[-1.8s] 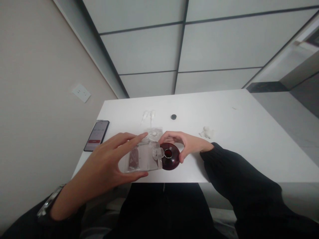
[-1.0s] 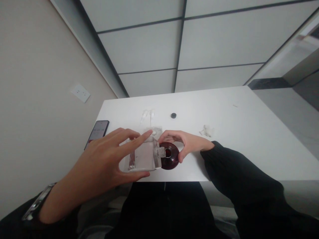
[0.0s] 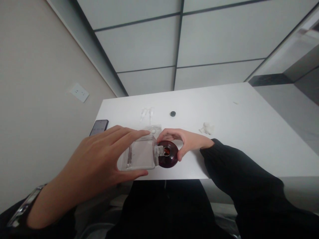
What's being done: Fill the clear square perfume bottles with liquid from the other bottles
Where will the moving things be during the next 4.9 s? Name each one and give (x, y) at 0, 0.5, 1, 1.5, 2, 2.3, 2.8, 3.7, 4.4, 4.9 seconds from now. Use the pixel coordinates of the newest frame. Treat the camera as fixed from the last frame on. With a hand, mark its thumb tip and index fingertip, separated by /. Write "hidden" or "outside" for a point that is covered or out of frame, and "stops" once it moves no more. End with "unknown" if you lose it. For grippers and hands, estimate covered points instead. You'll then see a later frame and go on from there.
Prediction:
left hand: (143, 162)/(147, 135) (144, 163)/(146, 136) (146, 164)/(147, 136) (145, 164)/(148, 135) (142, 162)/(147, 134) (144, 163)/(149, 136) (145, 162)/(152, 134) (149, 166)/(154, 136) (149, 164)/(154, 134) (147, 163)/(153, 133)

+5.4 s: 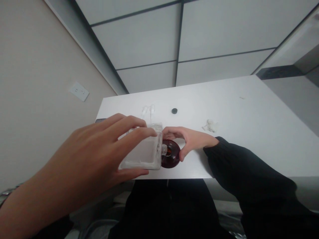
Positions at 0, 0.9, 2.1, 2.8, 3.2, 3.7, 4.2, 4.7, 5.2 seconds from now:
clear square perfume bottle: (143, 151) (146, 150) (155, 150) (165, 149) (168, 151) (174, 150) (176, 152) (140, 148) (134, 135)
round amber bottle: (170, 153) (171, 153) (175, 153) (179, 152) (174, 160) (172, 158) (171, 156) (169, 154) (168, 152)
left hand: (147, 163)/(154, 135) (150, 164)/(160, 138) (159, 164)/(169, 146) (173, 165)/(180, 146) (172, 164)/(181, 152) (171, 167)/(185, 154) (178, 166)/(190, 156) (144, 159)/(146, 143) (131, 143)/(129, 127)
right hand: (178, 167)/(159, 142) (177, 166)/(160, 142) (177, 166)/(160, 142) (176, 165)/(160, 142) (176, 164)/(161, 142) (173, 162)/(160, 142) (175, 165)/(157, 142) (178, 165)/(160, 143) (179, 167)/(159, 143)

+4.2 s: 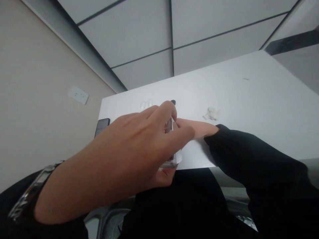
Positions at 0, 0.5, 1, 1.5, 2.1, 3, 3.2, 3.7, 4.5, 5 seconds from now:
clear square perfume bottle: (169, 145) (135, 144) (134, 131) (139, 130) hidden hidden hidden hidden hidden hidden
clear square perfume bottle: (151, 125) (151, 125) (151, 125) (151, 125) (150, 131) (137, 144) (137, 144) (136, 143) stops
round amber bottle: (169, 149) (167, 147) (166, 145) (168, 145) (174, 145) (167, 144) stops
left hand: (172, 159)/(182, 148) (140, 154)/(140, 138) (132, 139)/(128, 124) (150, 141)/(146, 115) (149, 141)/(149, 121) (137, 154)/(141, 143) (136, 153)/(144, 143) (140, 157)/(149, 144) (144, 158)/(149, 129) (145, 158)/(146, 130)
right hand: (173, 157)/(154, 136) (176, 158)/(157, 137) (177, 159)/(157, 137) (178, 157)/(159, 136) (187, 154)/(163, 138) (173, 154)/(157, 134) stops

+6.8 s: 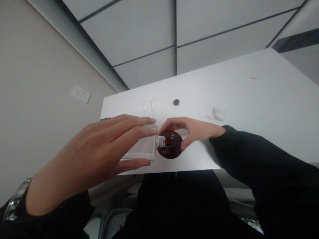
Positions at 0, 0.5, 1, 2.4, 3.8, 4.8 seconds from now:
clear square perfume bottle: (140, 144) (139, 145) (140, 146) (150, 144) (157, 143) (171, 141)
round amber bottle: (169, 144) (170, 144) (170, 145) (174, 145) (175, 150) hidden
left hand: (148, 157)/(153, 133) (148, 157)/(154, 133) (147, 157)/(157, 135) (155, 157)/(169, 136) (167, 157)/(186, 129) (173, 157)/(215, 134)
right hand: (177, 156)/(161, 134) (177, 155)/(162, 135) (178, 156)/(161, 135) (178, 156)/(163, 136) (176, 152)/(162, 135) (173, 150)/(162, 134)

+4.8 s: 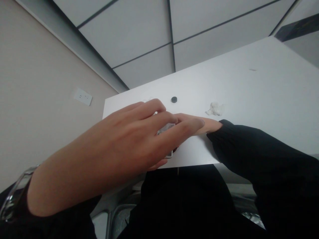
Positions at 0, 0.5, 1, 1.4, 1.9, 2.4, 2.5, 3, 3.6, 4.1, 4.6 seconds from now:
clear square perfume bottle: hidden hidden hidden hidden hidden hidden hidden hidden hidden (138, 130) (151, 152)
clear square perfume bottle: (162, 137) (161, 138) (159, 140) (149, 139) (176, 136) (168, 140) (155, 137) (137, 118) (155, 121) (153, 123) (153, 123)
round amber bottle: hidden hidden (172, 142) (170, 141) (172, 141) (175, 142) (171, 141) (165, 142) (166, 141) (167, 143) (183, 153)
left hand: (166, 151)/(201, 129) (169, 147)/(210, 130) (167, 148)/(185, 124) (163, 151)/(167, 121) (175, 146)/(197, 128) (171, 149)/(187, 123) (165, 151)/(177, 120) (140, 131)/(137, 97) (153, 132)/(152, 114) (143, 137)/(135, 118) (155, 160)/(145, 140)

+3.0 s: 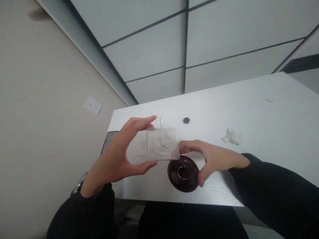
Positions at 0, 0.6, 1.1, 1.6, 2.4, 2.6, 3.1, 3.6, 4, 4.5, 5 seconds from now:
clear square perfume bottle: hidden hidden (147, 149) (159, 178) (175, 180) stops
clear square perfume bottle: (157, 145) (168, 143) (165, 144) stops
round amber bottle: (183, 173) (183, 172) (184, 175) (204, 191) (202, 184) (200, 182) (198, 181) (197, 179) stops
left hand: (156, 157)/(159, 120) (163, 154)/(165, 134) (151, 158)/(145, 135) (163, 189)/(154, 162) (181, 195)/(171, 164) (182, 195)/(171, 163) (182, 195)/(171, 162) (183, 196)/(170, 161) (182, 196)/(170, 161) (183, 197)/(170, 161) (183, 197)/(156, 161)
right hand: (195, 194)/(173, 160) (204, 202)/(172, 160) (202, 215)/(176, 159) (193, 206)/(203, 173) (206, 193)/(195, 165) (205, 192)/(193, 165) (207, 190)/(190, 166) (206, 184)/(185, 164) (208, 183)/(186, 165) (210, 182)/(184, 165) (210, 181)/(185, 166)

